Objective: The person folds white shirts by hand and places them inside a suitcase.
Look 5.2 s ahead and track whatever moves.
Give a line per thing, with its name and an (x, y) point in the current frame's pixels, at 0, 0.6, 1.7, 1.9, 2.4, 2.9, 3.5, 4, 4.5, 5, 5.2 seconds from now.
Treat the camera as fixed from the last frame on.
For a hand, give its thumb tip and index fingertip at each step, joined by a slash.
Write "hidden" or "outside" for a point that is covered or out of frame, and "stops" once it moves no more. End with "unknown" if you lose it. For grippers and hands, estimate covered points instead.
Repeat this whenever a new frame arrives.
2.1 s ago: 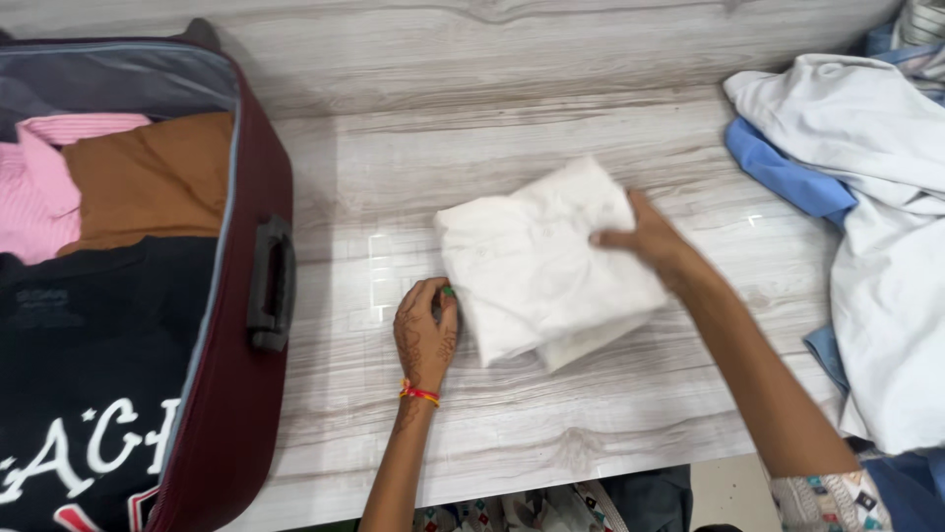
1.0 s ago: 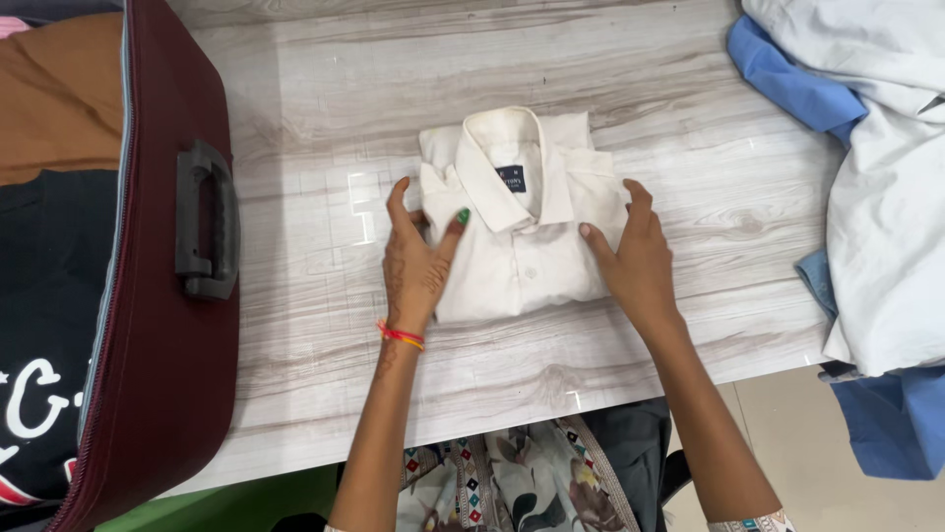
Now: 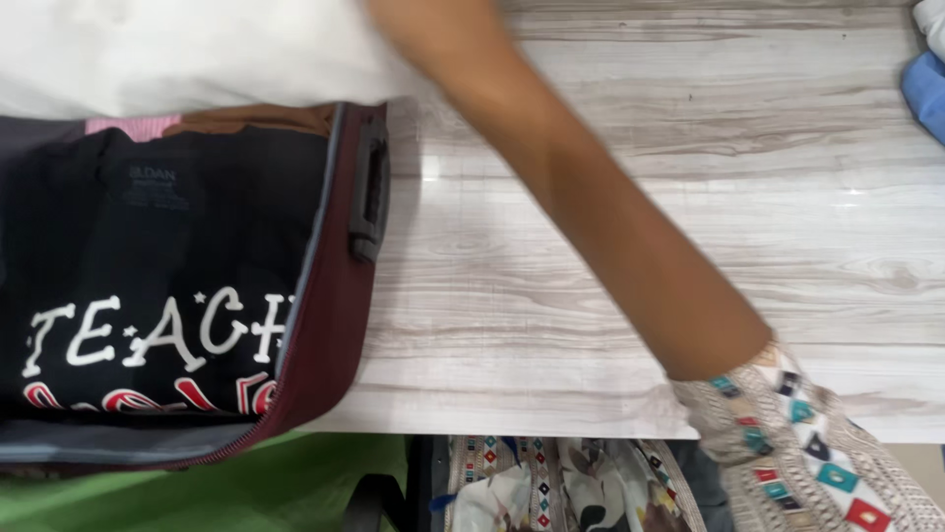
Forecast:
cream folded shirt with dark collar label: (207, 52) (251, 81) hidden hidden (263, 103) stops
white long-sleeved button-up shirt: (933, 27) (933, 27) (933, 27) (933, 27) outside (734, 227) (714, 215) (758, 190) (635, 223) (715, 188) (697, 196)
left hand: (170, 101)/(193, 74) (137, 102)/(156, 89) (457, 29)/outside (584, 120)/(604, 64) (523, 175)/(500, 145) (507, 155)/(492, 136) (491, 145)/(498, 150) (684, 234)/(623, 202) (622, 327)/(616, 285) (533, 242)/(531, 196) (537, 253)/(543, 230)
right hand: outside (325, 79)/(317, 79) (721, 158)/(774, 113) (831, 180)/(893, 146) outside (496, 338)/(497, 322) (775, 236)/(870, 173) (785, 126)/(759, 113) (679, 248)/(685, 204) (757, 210)/(758, 172) (726, 245)/(714, 228)

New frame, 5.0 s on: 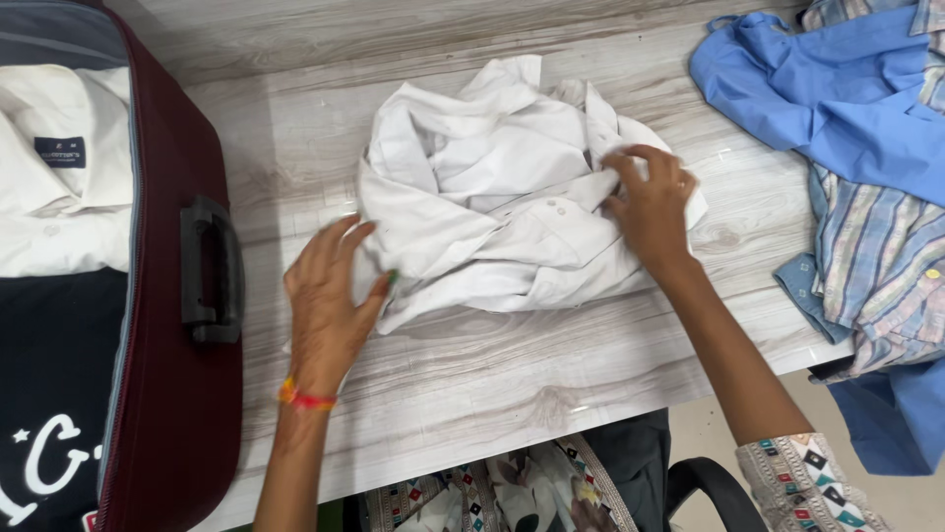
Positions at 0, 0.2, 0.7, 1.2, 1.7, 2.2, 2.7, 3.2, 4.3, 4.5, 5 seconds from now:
white long-sleeved button-up shirt: (509, 210) (501, 218) (520, 293) (507, 220) (498, 274) (506, 264) (508, 271) (515, 270) (516, 261) stops
left hand: (391, 279)/(379, 235) (405, 286)/(406, 263) (491, 215)/(482, 203) (353, 121)/(351, 108) (455, 249)/(446, 238) (492, 220)/(487, 214) (501, 228)/(488, 224) (493, 206)/(485, 204) (484, 216)/(483, 215) (481, 220)/(482, 218) (482, 224)/(482, 217)
right hand: (595, 208)/(587, 175) (576, 244)/(563, 231) (602, 168)/(620, 160) (718, 54)/(726, 51) (567, 205)/(575, 200) (528, 172)/(525, 176) (511, 219)/(521, 221) (510, 221)/(521, 224) (503, 213)/(501, 214) (501, 217)/(499, 215) (496, 220)/(500, 218)

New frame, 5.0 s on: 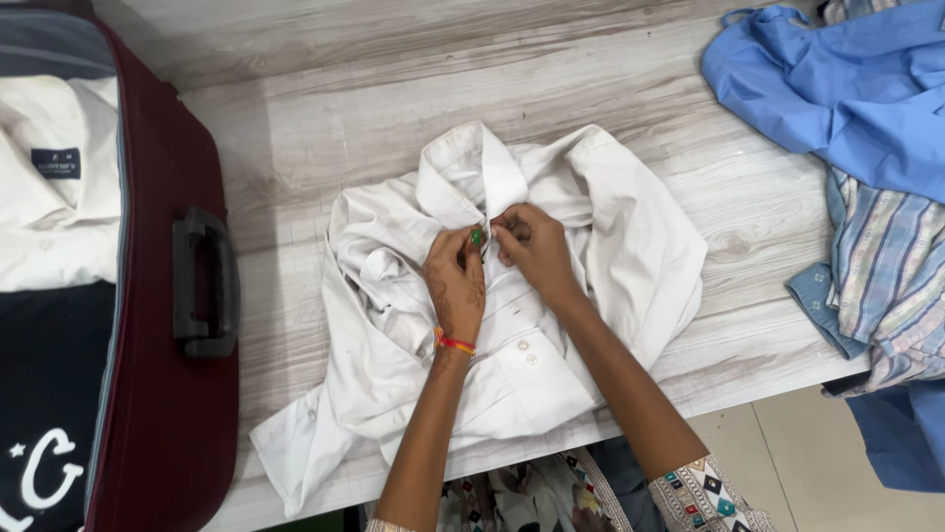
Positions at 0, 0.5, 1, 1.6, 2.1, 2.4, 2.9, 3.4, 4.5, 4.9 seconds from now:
white long-sleeved button-up shirt: (502, 285) (504, 284) (504, 283) (506, 281) (506, 285) (497, 284) (510, 284) (512, 250) stops
left hand: (477, 236)/(478, 228) (492, 236)/(482, 226) (480, 234)/(478, 229) (478, 229)/(478, 230) (478, 230)/(478, 230) (471, 232)/(471, 234) (476, 205)/(476, 208) (460, 187)/(467, 181) (462, 221)/(459, 204) (454, 224)/(452, 205)
right hand: (493, 230)/(497, 228) (495, 221)/(496, 228) (498, 219)/(497, 225) (495, 224)/(496, 228) (490, 227)/(498, 232) (488, 226)/(489, 231) (534, 245)/(542, 234) (549, 178)/(554, 174) (579, 255)/(592, 235) (565, 335)/(559, 333)

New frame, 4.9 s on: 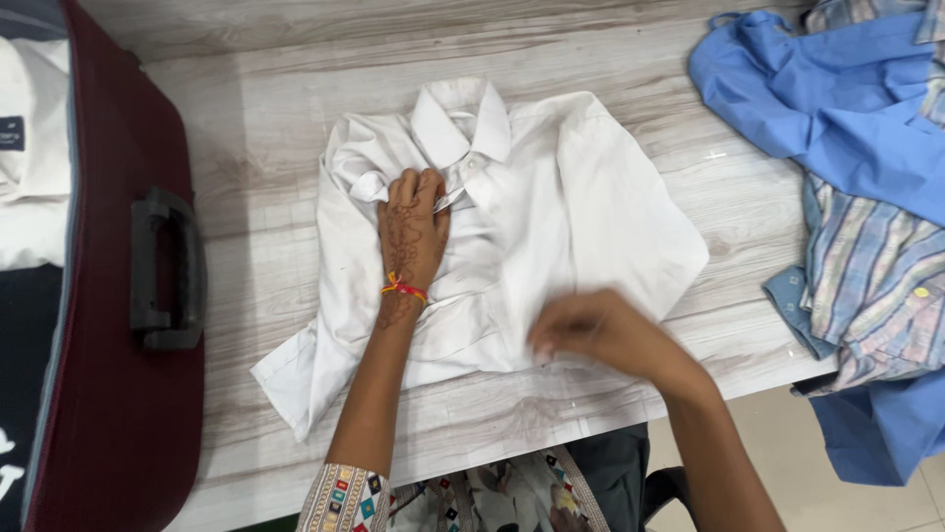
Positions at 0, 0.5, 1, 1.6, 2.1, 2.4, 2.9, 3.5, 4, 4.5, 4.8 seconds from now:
left hand: (442, 209)/(440, 190) (447, 211)/(437, 194) (448, 215)/(444, 204) (449, 199)/(444, 200) (454, 210)/(449, 207) (452, 213)/(447, 210) stops
right hand: (551, 323)/(544, 321) (459, 223)/(482, 200) (465, 222)/(480, 214) (473, 201)/(471, 202) (466, 213)/(474, 213) (462, 217)/(472, 218) (464, 218)/(474, 222) (471, 220)/(476, 221) (467, 223)/(476, 223) (475, 219)/(469, 218) (467, 223)/(469, 221)

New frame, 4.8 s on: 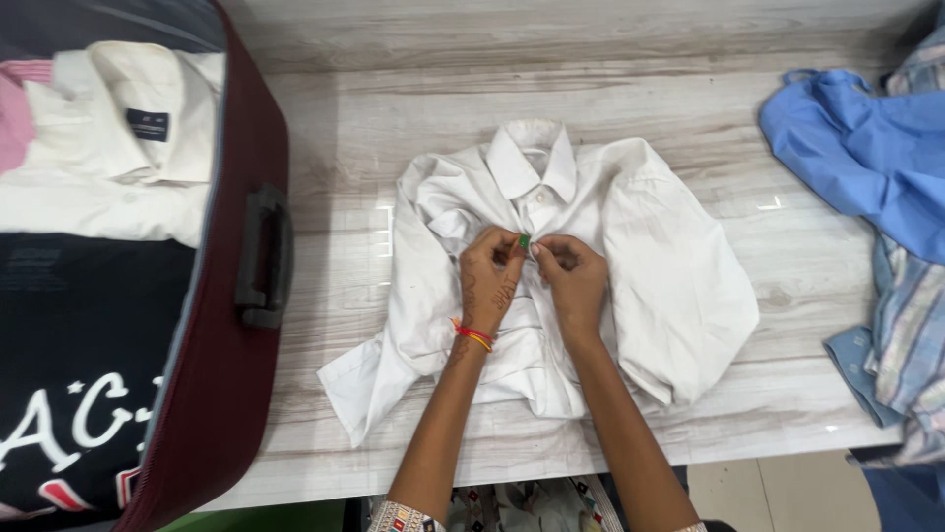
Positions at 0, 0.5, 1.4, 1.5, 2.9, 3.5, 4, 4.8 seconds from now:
white long-sleeved button-up shirt: (555, 270) (558, 270) (555, 265) (554, 261) (559, 232) (581, 236) (562, 261) (551, 267)
left hand: (526, 242)/(523, 240) (527, 242)/(520, 240) (530, 239)/(527, 227) (530, 236)/(528, 225) (532, 263)/(495, 268) (374, 340)/(368, 328) (518, 274)/(516, 262) (529, 274)/(518, 270)
right hand: (536, 247)/(538, 246) (530, 250)/(534, 245) (541, 240)/(542, 236) (539, 241)/(542, 236) (566, 263)/(579, 240) (704, 245)/(700, 244) (571, 280)/(587, 254) (546, 267)/(549, 270)

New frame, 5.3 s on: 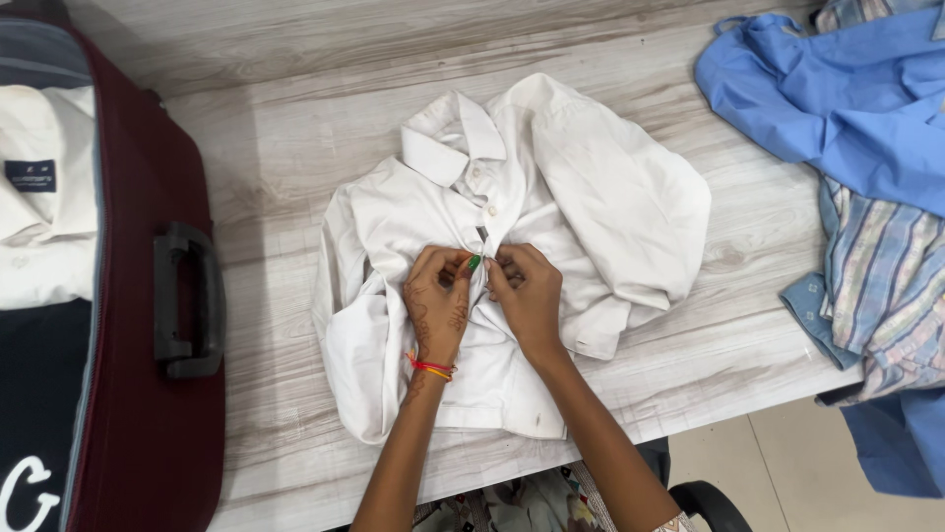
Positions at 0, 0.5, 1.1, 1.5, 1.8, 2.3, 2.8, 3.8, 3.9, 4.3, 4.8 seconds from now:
white long-sleeved button-up shirt: (502, 251) (501, 248) (500, 248) (502, 254) (500, 252) (498, 251) (485, 256) stops
left hand: (472, 262)/(471, 258) (473, 258)/(472, 251) (474, 261)/(473, 257) (486, 271)/(480, 266) (483, 267)/(476, 266) (480, 268)/(473, 266) (455, 260)/(447, 255) (463, 261)/(454, 263) stops
right hand: (487, 261)/(492, 258) (497, 254)/(490, 255) (487, 259)/(489, 256) (492, 276)/(501, 267) (490, 277)/(497, 267) (487, 266)/(495, 267) (459, 263)/(470, 258) (468, 259)/(476, 259) stops

